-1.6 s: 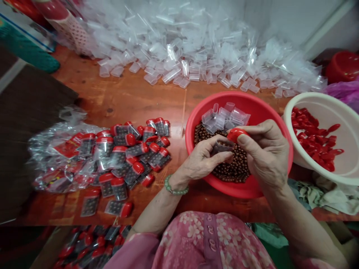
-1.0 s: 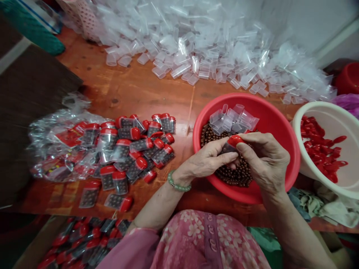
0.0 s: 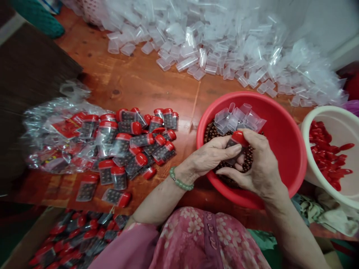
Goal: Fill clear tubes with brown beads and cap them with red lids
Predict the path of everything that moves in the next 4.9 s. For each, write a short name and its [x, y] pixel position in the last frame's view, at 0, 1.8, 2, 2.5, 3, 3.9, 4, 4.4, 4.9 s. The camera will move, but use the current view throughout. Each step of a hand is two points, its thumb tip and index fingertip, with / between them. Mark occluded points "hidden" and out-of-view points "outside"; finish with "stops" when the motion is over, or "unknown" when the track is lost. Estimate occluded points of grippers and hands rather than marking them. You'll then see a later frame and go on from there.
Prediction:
clear plastic tube: [233, 149] hidden hidden [110, 147] stops
red lid: [240, 137] hidden hidden [122, 140] stops
clear plastic tube: hidden hidden hidden hidden [265, 127] [224, 159] [227, 160] [236, 151] [240, 149]
clear plastic tube: hidden hidden hidden [243, 130] [229, 139] stops
left hand: [249, 148]/[241, 156] [145, 125]/[156, 131] [157, 128]/[162, 128] [238, 151]/[232, 124] [246, 154]/[240, 130] [225, 135]/[230, 125] [228, 132]/[233, 122] [233, 122]/[238, 123] [235, 124]/[239, 125]
right hand: [219, 167]/[240, 132] [252, 140]/[249, 136] [242, 129]/[229, 123] [243, 140]/[239, 124] [264, 131]/[260, 120] [223, 172]/[219, 161] [226, 174]/[219, 161] [235, 165]/[224, 148] [239, 161]/[229, 143]

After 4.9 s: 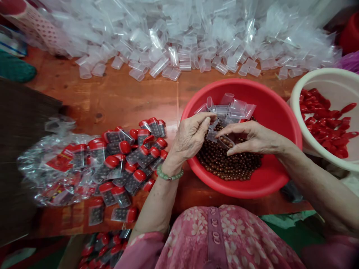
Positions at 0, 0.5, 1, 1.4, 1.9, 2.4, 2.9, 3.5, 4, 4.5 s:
clear plastic tube: [225, 142] [226, 138] [225, 137] [220, 136] [220, 133] [219, 132] [219, 133] [206, 129] [221, 139] [223, 142]
red lid: hidden hidden hidden hidden [247, 124] [247, 117] [240, 132] [231, 136] [236, 128] [238, 130]
left hand: [213, 118]/[219, 118] [235, 150]/[242, 124] [233, 146]/[240, 135] [230, 142]/[232, 139] [232, 138]/[231, 133] [231, 137]/[231, 134] [229, 139]/[233, 135] [220, 128]/[218, 124] [231, 145]/[234, 141] [234, 150]/[235, 148]
right hand: [226, 155]/[214, 139] [233, 147]/[223, 142] [232, 140]/[220, 131] [232, 142]/[236, 140] [253, 127]/[251, 126] [251, 127]/[251, 121] [240, 135]/[242, 128] [232, 140]/[224, 124] [235, 129]/[232, 118] [233, 133]/[240, 127]

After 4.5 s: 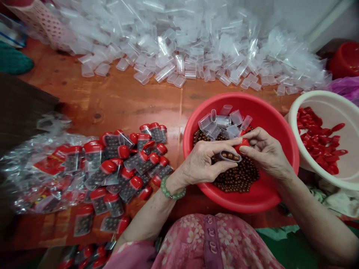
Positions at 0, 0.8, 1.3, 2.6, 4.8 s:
clear plastic tube: [228, 156] [220, 141] [222, 143] [218, 141] [111, 146]
red lid: [242, 145] [227, 130] [225, 131] [222, 130] hidden
left hand: [239, 164]/[240, 162] [233, 149]/[233, 142] [234, 150]/[232, 143] [230, 141]/[227, 145] [142, 140]/[124, 124]
right hand: [238, 148]/[244, 141] [228, 131]/[233, 130] [225, 132]/[231, 128] [214, 152]/[215, 125] [247, 136]/[242, 132]

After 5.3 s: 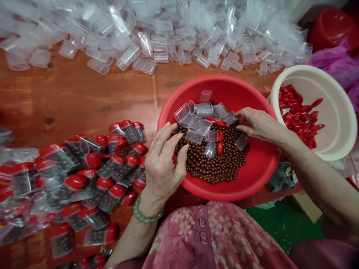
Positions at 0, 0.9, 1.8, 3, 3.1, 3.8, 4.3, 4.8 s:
clear plastic tube: [242, 141] hidden [217, 154] [203, 140] [201, 137] [198, 142] [198, 139] [187, 137]
left hand: [186, 147]/[187, 134] [186, 145]/[189, 138] [222, 164]/[222, 131] [201, 147]/[204, 136] [201, 147]/[202, 136] [202, 148]/[207, 135] [202, 147]/[205, 137] [197, 139]/[191, 131]
right hand: [237, 128]/[231, 122] [229, 165]/[223, 161] [228, 169]/[213, 148] [225, 160]/[220, 166] [224, 157]/[219, 161] [216, 145]/[204, 137] [209, 150]/[215, 145] [221, 145]/[212, 148]

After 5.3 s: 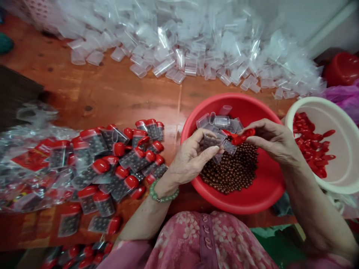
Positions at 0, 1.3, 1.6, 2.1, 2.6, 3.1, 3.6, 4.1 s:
red lid: [242, 136] [229, 132] [223, 136] [218, 140] [217, 139] [215, 138] [215, 133] [212, 134]
left hand: [222, 148]/[219, 142] [221, 151]/[224, 142] [221, 152]/[222, 145] [223, 154]/[225, 149] [222, 153]/[222, 151] [224, 152]/[220, 152] [227, 149]/[220, 146] [222, 148]/[226, 144]
right hand: [243, 138]/[244, 132] [231, 137]/[228, 128] [226, 143]/[225, 131] [226, 148]/[218, 142] [218, 157]/[216, 133] [212, 155]/[216, 129] [210, 156]/[214, 122] [208, 155]/[210, 126]

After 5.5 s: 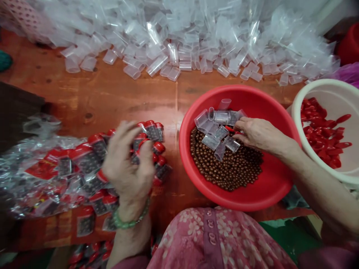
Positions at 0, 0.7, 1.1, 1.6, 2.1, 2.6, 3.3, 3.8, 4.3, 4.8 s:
clear plastic tube: [233, 144] [235, 163] [236, 176] [234, 173] [223, 164] [217, 149] [205, 143] [198, 141] [201, 146] [201, 144]
red lid: hidden [240, 135] [240, 135] [240, 135] [240, 135] [238, 133] [238, 137] [219, 153] [219, 154] [218, 159]
red lid: hidden [230, 130] [230, 130] [230, 130] [230, 130] [230, 130] [238, 116] [215, 141] [214, 145] [219, 145]
left hand: [177, 155]/[184, 139] [215, 153]/[217, 148] [225, 166]/[220, 155] [231, 173]/[232, 168] [224, 167]/[227, 159] [224, 158]/[224, 146] [216, 151]/[213, 138] [219, 145]/[208, 136] [223, 147]/[212, 140] [225, 147]/[213, 143]
right hand: [233, 138]/[235, 134] [227, 167]/[230, 159] [223, 172]/[234, 175] [219, 168]/[229, 175] [239, 148]/[239, 149] [238, 138]/[237, 134] [239, 131]/[229, 125] [220, 152]/[212, 155] [217, 155]/[212, 152] [225, 158]/[220, 152]

